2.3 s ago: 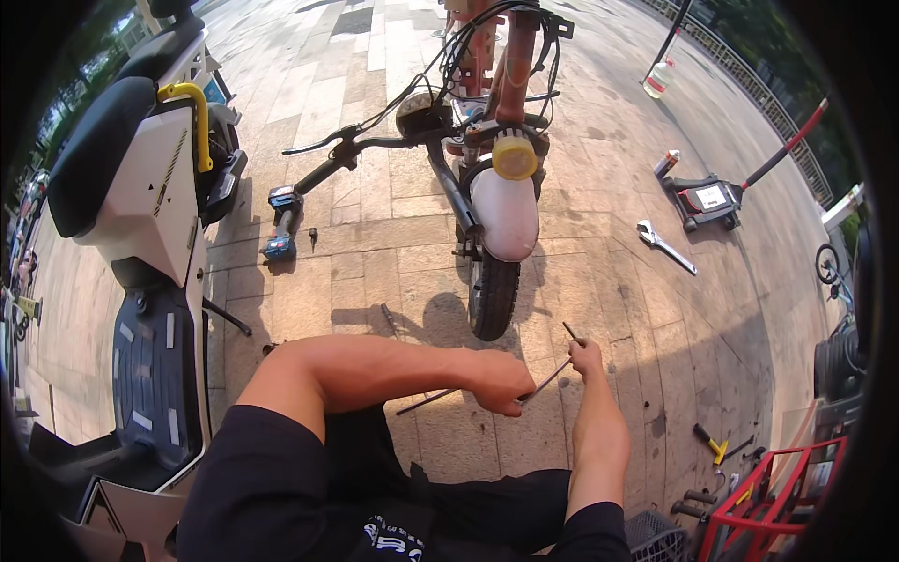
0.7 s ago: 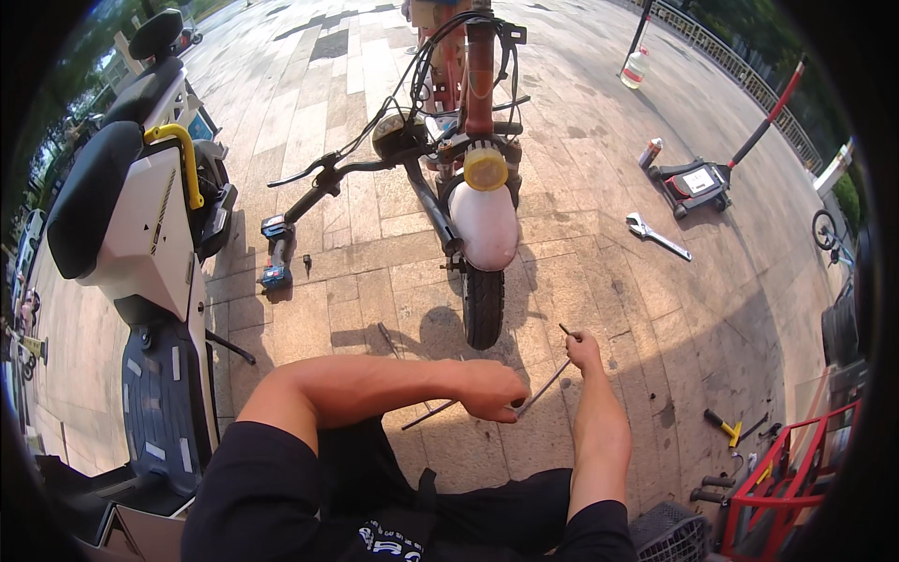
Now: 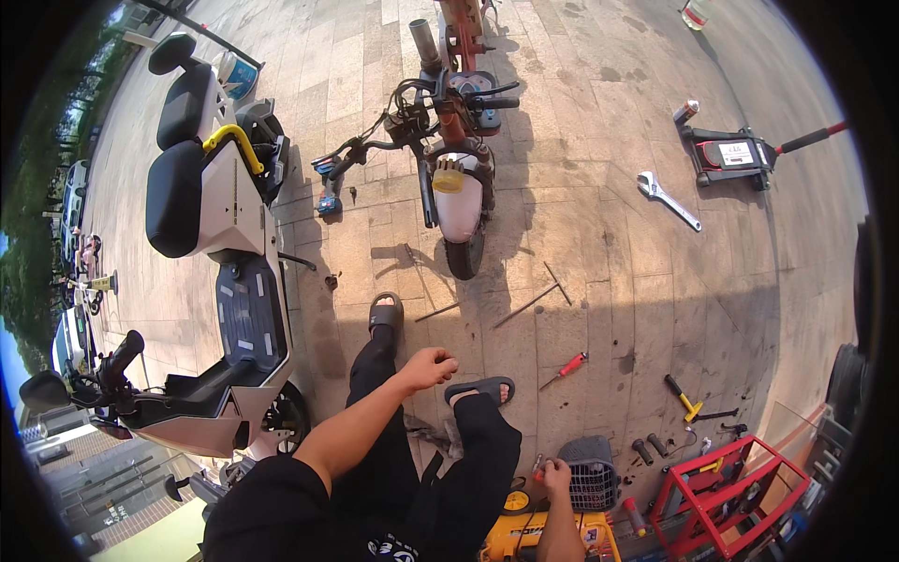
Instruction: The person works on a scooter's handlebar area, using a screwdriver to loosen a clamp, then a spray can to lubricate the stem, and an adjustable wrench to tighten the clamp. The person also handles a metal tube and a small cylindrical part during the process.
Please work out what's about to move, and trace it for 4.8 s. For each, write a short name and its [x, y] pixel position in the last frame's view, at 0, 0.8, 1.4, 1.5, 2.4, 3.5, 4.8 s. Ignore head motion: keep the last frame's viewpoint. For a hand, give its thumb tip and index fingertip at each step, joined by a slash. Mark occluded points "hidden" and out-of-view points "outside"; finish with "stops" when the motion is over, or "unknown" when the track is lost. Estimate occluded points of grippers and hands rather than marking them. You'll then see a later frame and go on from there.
black handlebar assembly with display and cables: [407, 133] [407, 133] [407, 133] [407, 133] [414, 135] [406, 137] [406, 153]
left hand: [456, 363]/[455, 366] [403, 162]/[415, 161] [437, 128]/[440, 139] [435, 126]/[439, 139] [410, 103]/[425, 109] [407, 97]/[413, 98] [413, 134]/[416, 130]
right hand: [548, 462]/[547, 460] [492, 250]/[489, 247] [451, 132]/[459, 118] [446, 129]/[453, 113] [449, 122]/[449, 103] [425, 114]/[419, 96] [446, 145]/[451, 126]

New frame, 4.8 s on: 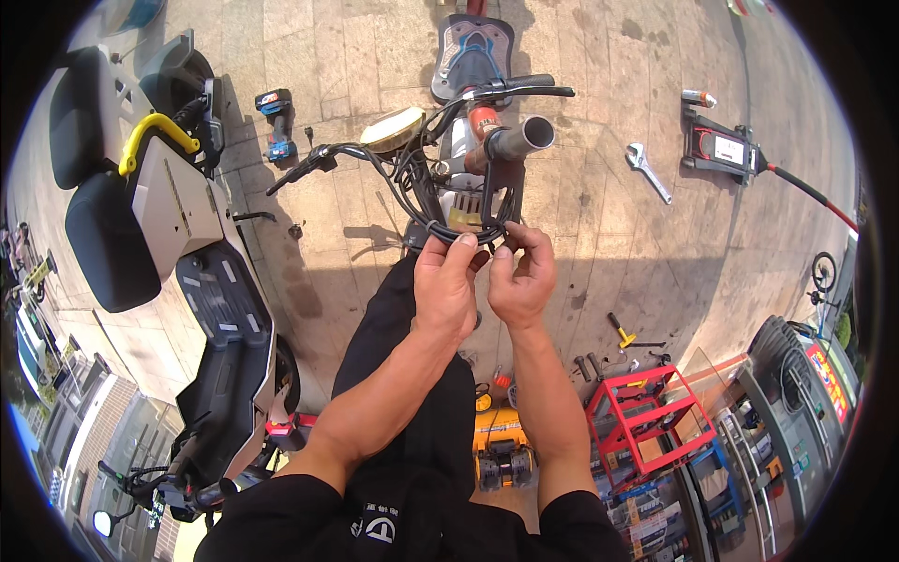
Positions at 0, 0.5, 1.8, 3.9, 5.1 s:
black handlebar assembly with display and cables: [403, 145] [404, 146] [412, 113] [335, 50] [466, 62]
left hand: [466, 236]/[468, 228] [467, 246]/[473, 235] [389, 179]/[400, 177] [288, 77]/[286, 74] [459, 19]/[454, 27]
right hand: [500, 249]/[511, 226] [494, 249]/[508, 231] [411, 215]/[408, 193] [470, 309]/[472, 292] [390, 320]/[394, 318]

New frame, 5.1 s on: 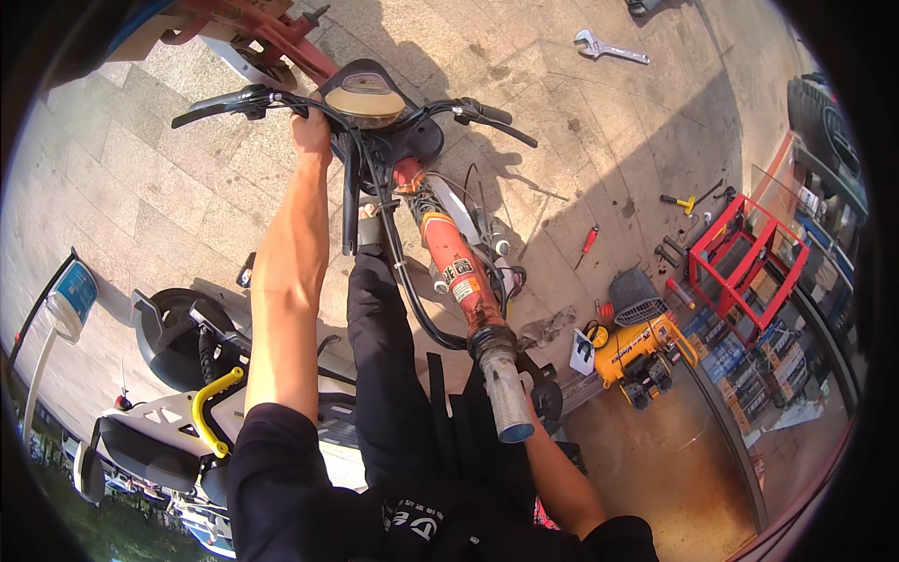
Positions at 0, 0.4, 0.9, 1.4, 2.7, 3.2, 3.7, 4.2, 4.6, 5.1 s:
black handlebar assembly with display and cables: [362, 117] [342, 127] [347, 115] [358, 113] [360, 110] [353, 112] stops
left hand: [314, 94]/[318, 100] [299, 114]/[316, 117] [312, 114]/[311, 113] [323, 102]/[320, 99] [328, 243]/[327, 225] [421, 377]/[418, 360] [461, 378]/[459, 361] [470, 385]/[466, 358] [423, 368]/[454, 344] [458, 345]/[441, 345]
right hand: [488, 390]/[490, 383] [490, 378]/[488, 373] [491, 371]/[489, 369] [494, 374]/[491, 365] [481, 373]/[478, 365] [504, 350]/[494, 331] [504, 358]/[498, 349] [531, 346]/[511, 348] [537, 326]/[508, 334] [531, 326]/[509, 342]

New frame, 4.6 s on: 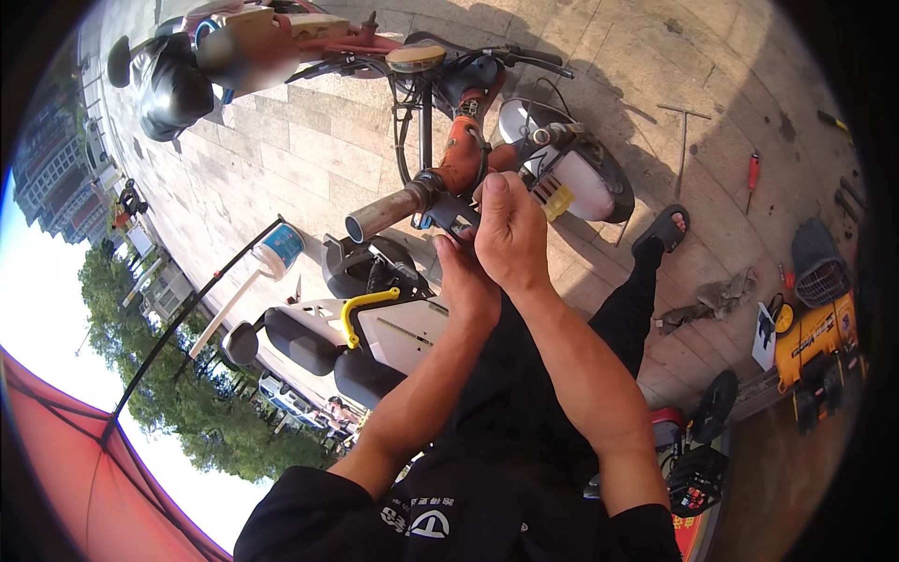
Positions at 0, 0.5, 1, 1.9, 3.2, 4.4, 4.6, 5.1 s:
dark metal collar ring: hidden [422, 195] [422, 195] [422, 195] [431, 190] [438, 193] [441, 191] [435, 202]
left hand: [438, 241]/[479, 226] [482, 226]/[480, 232] [478, 227]/[493, 223] [508, 216]/[541, 214] [456, 204]/[455, 199] [453, 205]/[460, 204] [448, 206]/[452, 210] [441, 223]/[442, 220]
right hand: [491, 179]/[486, 198] [494, 182]/[492, 208] [508, 179]/[500, 207] [467, 204]/[442, 165] [485, 154]/[490, 153] [486, 174]/[485, 172] [493, 179]/[490, 175] [483, 192]/[475, 183]

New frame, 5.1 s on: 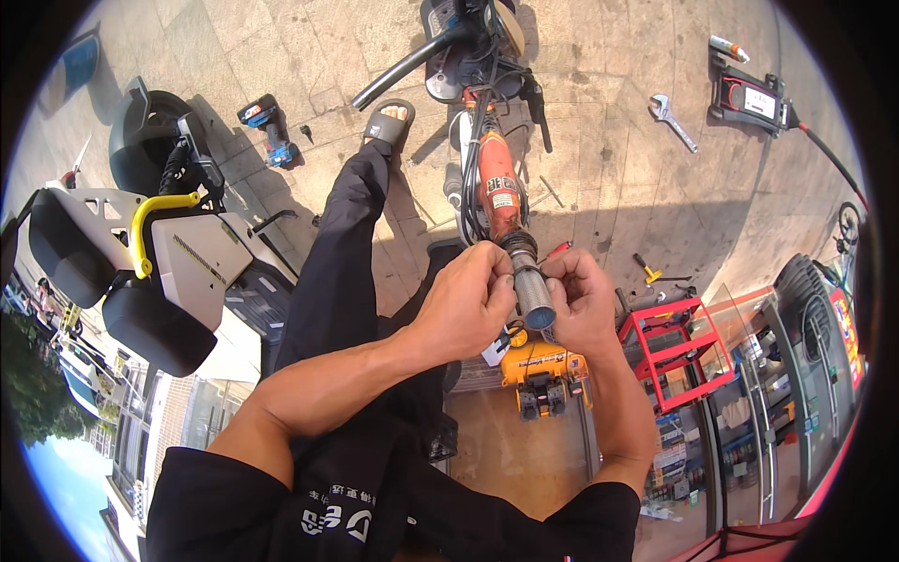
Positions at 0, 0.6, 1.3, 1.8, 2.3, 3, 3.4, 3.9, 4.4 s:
dark metal collar ring: [525, 270] [520, 284] [448, 297] [436, 266] [492, 275] [534, 298] stops
left hand: [504, 280]/[498, 272] [500, 293]/[496, 283] [429, 278]/[424, 263] [444, 271]/[423, 230] [460, 251]/[456, 213] [394, 284]/[380, 261] [417, 288]/[413, 279] [408, 279]/[408, 275] [400, 271]/[400, 267]
right hand: [544, 277]/[547, 269] [535, 294]/[536, 280] [543, 310]/[544, 300] [433, 317]/[430, 311] [430, 321]/[426, 315] [473, 318]/[471, 312] [497, 315]/[496, 308] [483, 314]/[484, 306] [496, 285]/[556, 271]

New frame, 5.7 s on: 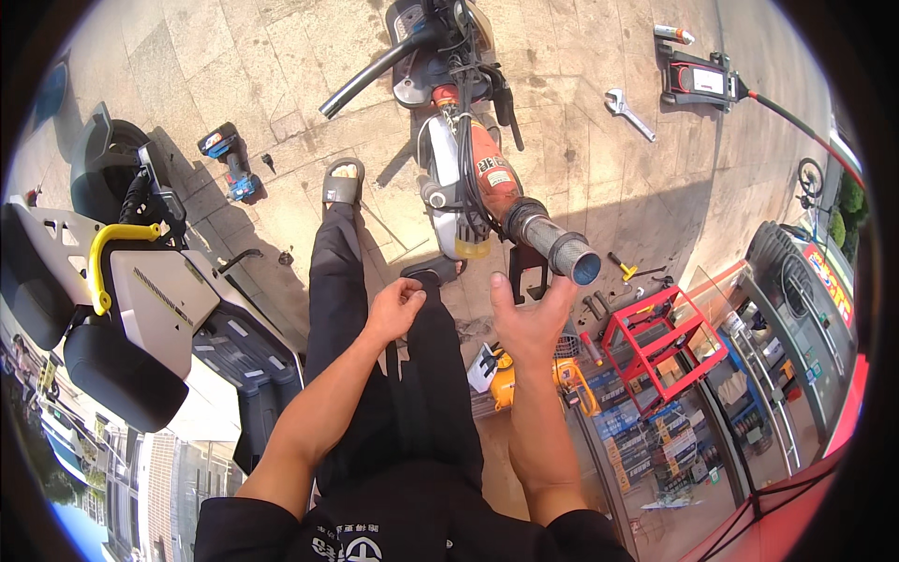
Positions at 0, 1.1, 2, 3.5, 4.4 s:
dark metal collar ring: [567, 254] [567, 254] [548, 255] [556, 252] hidden
left hand: [419, 294]/[415, 287] [350, 291]/[351, 310] [350, 290]/[349, 308] [350, 283]/[345, 297] [492, 235]/[530, 177]
right hand: [500, 278]/[552, 253] [526, 271]/[570, 244] [685, 299]/[640, 233] [527, 226]/[549, 211] [593, 235]/[602, 198]

